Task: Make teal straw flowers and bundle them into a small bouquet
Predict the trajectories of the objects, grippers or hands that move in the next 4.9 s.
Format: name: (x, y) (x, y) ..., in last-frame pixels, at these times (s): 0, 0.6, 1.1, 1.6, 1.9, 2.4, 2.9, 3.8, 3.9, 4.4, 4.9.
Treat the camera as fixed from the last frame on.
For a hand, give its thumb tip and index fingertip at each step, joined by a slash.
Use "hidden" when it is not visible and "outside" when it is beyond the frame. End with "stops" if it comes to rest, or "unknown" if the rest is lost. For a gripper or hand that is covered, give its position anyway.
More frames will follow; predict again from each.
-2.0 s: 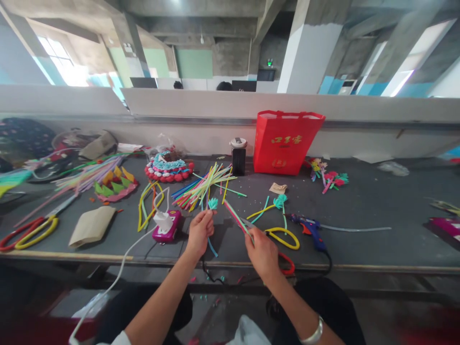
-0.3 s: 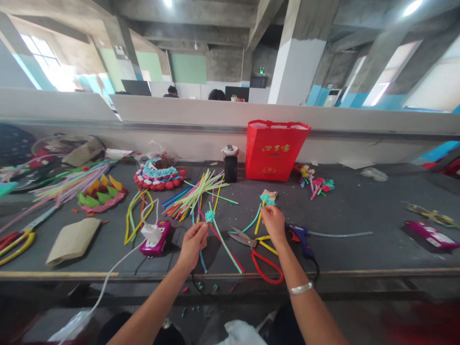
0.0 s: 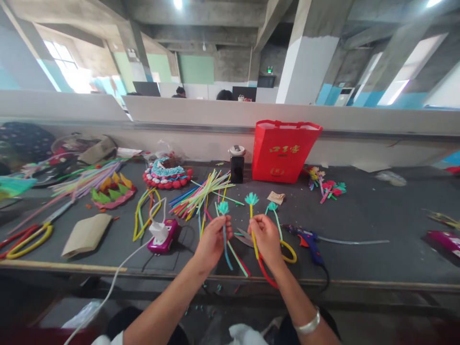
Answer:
teal straw flower with blue stem: (224, 208) (234, 219) (201, 216) (210, 230) (210, 229) (215, 236) (212, 236) (232, 260) (233, 263) (223, 272) (262, 284)
teal straw flower with yellow stem: (252, 199) (242, 219) (209, 217) (219, 233) (218, 231) (224, 238) (223, 237) (249, 263) (251, 266) (240, 278) (254, 271)
teal straw flower with pale green stem: (272, 206) (272, 206) (272, 206) (268, 209) (243, 226) (232, 255) (228, 260) (256, 314) (258, 319) (240, 327) (223, 299)
left hand: (227, 219)/(229, 220) (242, 233)/(242, 231) (212, 228)/(212, 230) (219, 247)/(219, 246) (224, 243)/(221, 243) (229, 251)/(229, 253) (227, 252)/(225, 250) (238, 280)/(241, 280) (237, 283)/(241, 281) (230, 293)/(237, 296) (240, 296)/(242, 313)
right hand: (252, 219)/(251, 224) (239, 242)/(239, 245) (266, 228)/(263, 230) (271, 213)/(275, 211) (252, 245)/(249, 248) (235, 263)/(233, 266) (239, 264)/(238, 269) (244, 269)/(248, 254) (245, 273)/(249, 255) (235, 303)/(253, 249) (243, 281)/(247, 269)

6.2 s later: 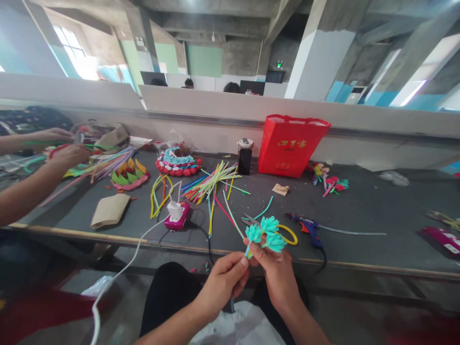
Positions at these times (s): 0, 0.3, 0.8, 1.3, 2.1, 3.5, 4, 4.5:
teal straw flower with blue stem: (275, 243) (291, 237) (318, 226) (260, 229) (239, 227) (265, 230) (286, 224) (292, 225)
teal straw flower with yellow stem: (270, 226) (289, 220) (322, 211) (257, 216) (241, 213) (277, 215) (300, 212) (305, 212)
teal straw flower with pale green stem: (254, 234) (272, 225) (301, 214) (244, 223) (226, 218) (257, 217) (279, 211) (285, 211)
left hand: (251, 257)/(253, 274) (249, 260)/(255, 273) (234, 271)/(233, 282) (240, 246)/(246, 259) (226, 241)/(229, 250) (247, 251)/(248, 264) (226, 274)/(224, 288) (231, 265)/(228, 246)
right hand: (250, 244)/(247, 237) (267, 234)/(264, 232) (291, 222)/(287, 222) (242, 231)/(238, 232) (221, 236)/(220, 230) (248, 231)/(242, 234) (267, 224)/(260, 225) (274, 225)/(268, 226)

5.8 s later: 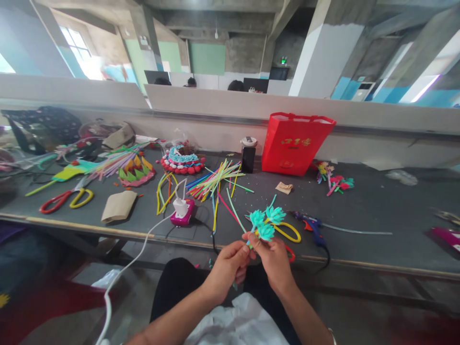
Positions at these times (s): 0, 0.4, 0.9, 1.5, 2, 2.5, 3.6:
teal straw flower with blue stem: (266, 232) (255, 225) (257, 222) (290, 204) (262, 215) (262, 218) (270, 229)
teal straw flower with yellow stem: (275, 216) (261, 206) (278, 215) (310, 205) (273, 209) (266, 205) (277, 218)
teal straw flower with pale green stem: (257, 219) (243, 212) (253, 224) (279, 203) (252, 216) (251, 217) (245, 215)
left hand: (252, 246)/(253, 259) (241, 243)/(240, 256) (245, 250)/(249, 264) (237, 254)/(235, 263) (254, 241)/(253, 253) (247, 243)/(248, 255) (243, 242)/(246, 252)
right hand: (249, 235)/(244, 237) (243, 242)/(237, 242) (246, 238)/(240, 244) (270, 216)/(267, 219) (245, 230)/(250, 245) (249, 232)/(248, 236) (256, 234)/(262, 241)

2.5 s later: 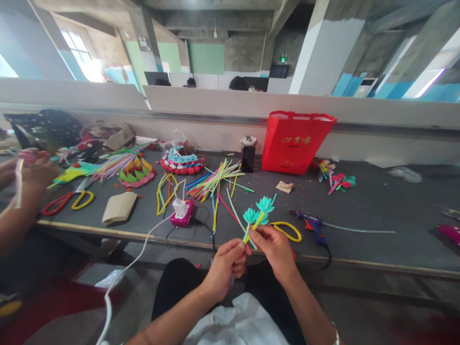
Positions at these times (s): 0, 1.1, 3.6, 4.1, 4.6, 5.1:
teal straw flower with blue stem: (262, 218) (270, 229) (247, 221) (228, 210) (253, 217) (270, 222)
teal straw flower with yellow stem: (265, 205) (277, 218) (237, 200) (221, 192) (235, 189) (244, 192)
teal straw flower with pale green stem: (250, 217) (244, 215) (219, 209) (208, 197) (225, 204) (239, 209)
left hand: (247, 244)/(247, 256) (242, 242)/(246, 253) (222, 235)/(227, 241) (206, 215)/(209, 222) (230, 225)/(235, 235) (249, 236)/(251, 244)
right hand: (249, 233)/(248, 236) (256, 235)/(261, 241) unknown

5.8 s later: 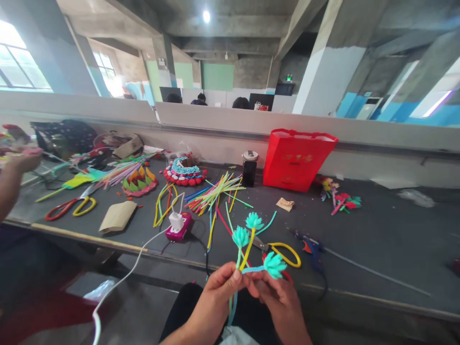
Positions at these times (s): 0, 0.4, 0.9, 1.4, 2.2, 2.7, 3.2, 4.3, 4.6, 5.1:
teal straw flower with blue stem: (274, 265) (279, 269) (261, 253) (268, 272) (285, 305) (314, 302) (332, 277) (311, 266) (293, 274) (295, 280)
teal straw flower with yellow stem: (254, 222) (267, 232) (239, 225) (248, 234) (286, 274) (323, 278) (336, 255) (312, 246) (296, 251) (302, 258)
teal straw flower with pale green stem: (241, 237) (247, 244) (230, 240) (235, 250) (264, 285) (287, 271) (306, 253) (287, 247) (271, 256) (272, 259)
left hand: (242, 268)/(250, 284) (245, 279)/(252, 302) (237, 277)/(243, 293) (237, 289)/(243, 306) (252, 323)/(248, 336) (259, 327)/outside (214, 292)/(211, 304) (221, 296)/(222, 306) (261, 296)/(263, 307) (251, 309)/(249, 329)
right hand: (256, 279)/(249, 283) (259, 287)/(253, 288) (264, 292)/(263, 280) (259, 297)/(254, 292) (250, 317)/(244, 307) (273, 291)/(269, 295) (295, 269)/(292, 270) (277, 264)/(273, 269) (261, 277)/(261, 293) (260, 281)/(261, 300)

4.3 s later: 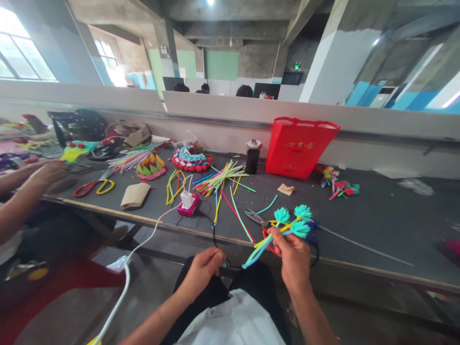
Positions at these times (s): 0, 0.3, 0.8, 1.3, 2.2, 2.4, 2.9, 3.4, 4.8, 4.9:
teal straw flower with blue stem: (300, 229) (285, 234) (286, 239) (305, 241) (278, 252) (279, 251) (288, 249) (278, 246) (233, 217) (231, 212)
teal straw flower with yellow stem: (303, 214) (289, 217) (293, 223) (311, 226) (282, 232) (282, 232) (293, 229) (282, 227) (233, 194) (232, 195)
teal straw flower with pale green stem: (282, 216) (267, 222) (268, 225) (286, 227) (259, 238) (259, 238) (267, 234) (259, 232) (219, 200) (223, 205)
left hand: (225, 254)/(226, 264) (258, 249)/(260, 259) (249, 259)/(247, 273) (223, 265)/(225, 267) (249, 270)/(246, 279) (245, 275)/(244, 283) (239, 287)/(240, 289) (248, 256)/(253, 266) (215, 214)/(217, 222) (214, 214)/(217, 222)
right hand: (272, 228)/(269, 234) (259, 238)/(258, 251) (258, 241)/(258, 256) (276, 240)/(274, 245) (250, 256)/(253, 272) (251, 255)/(256, 274) (258, 251)/(255, 258) (251, 249)/(250, 262) (222, 174)/(222, 176) (212, 172)/(214, 172)

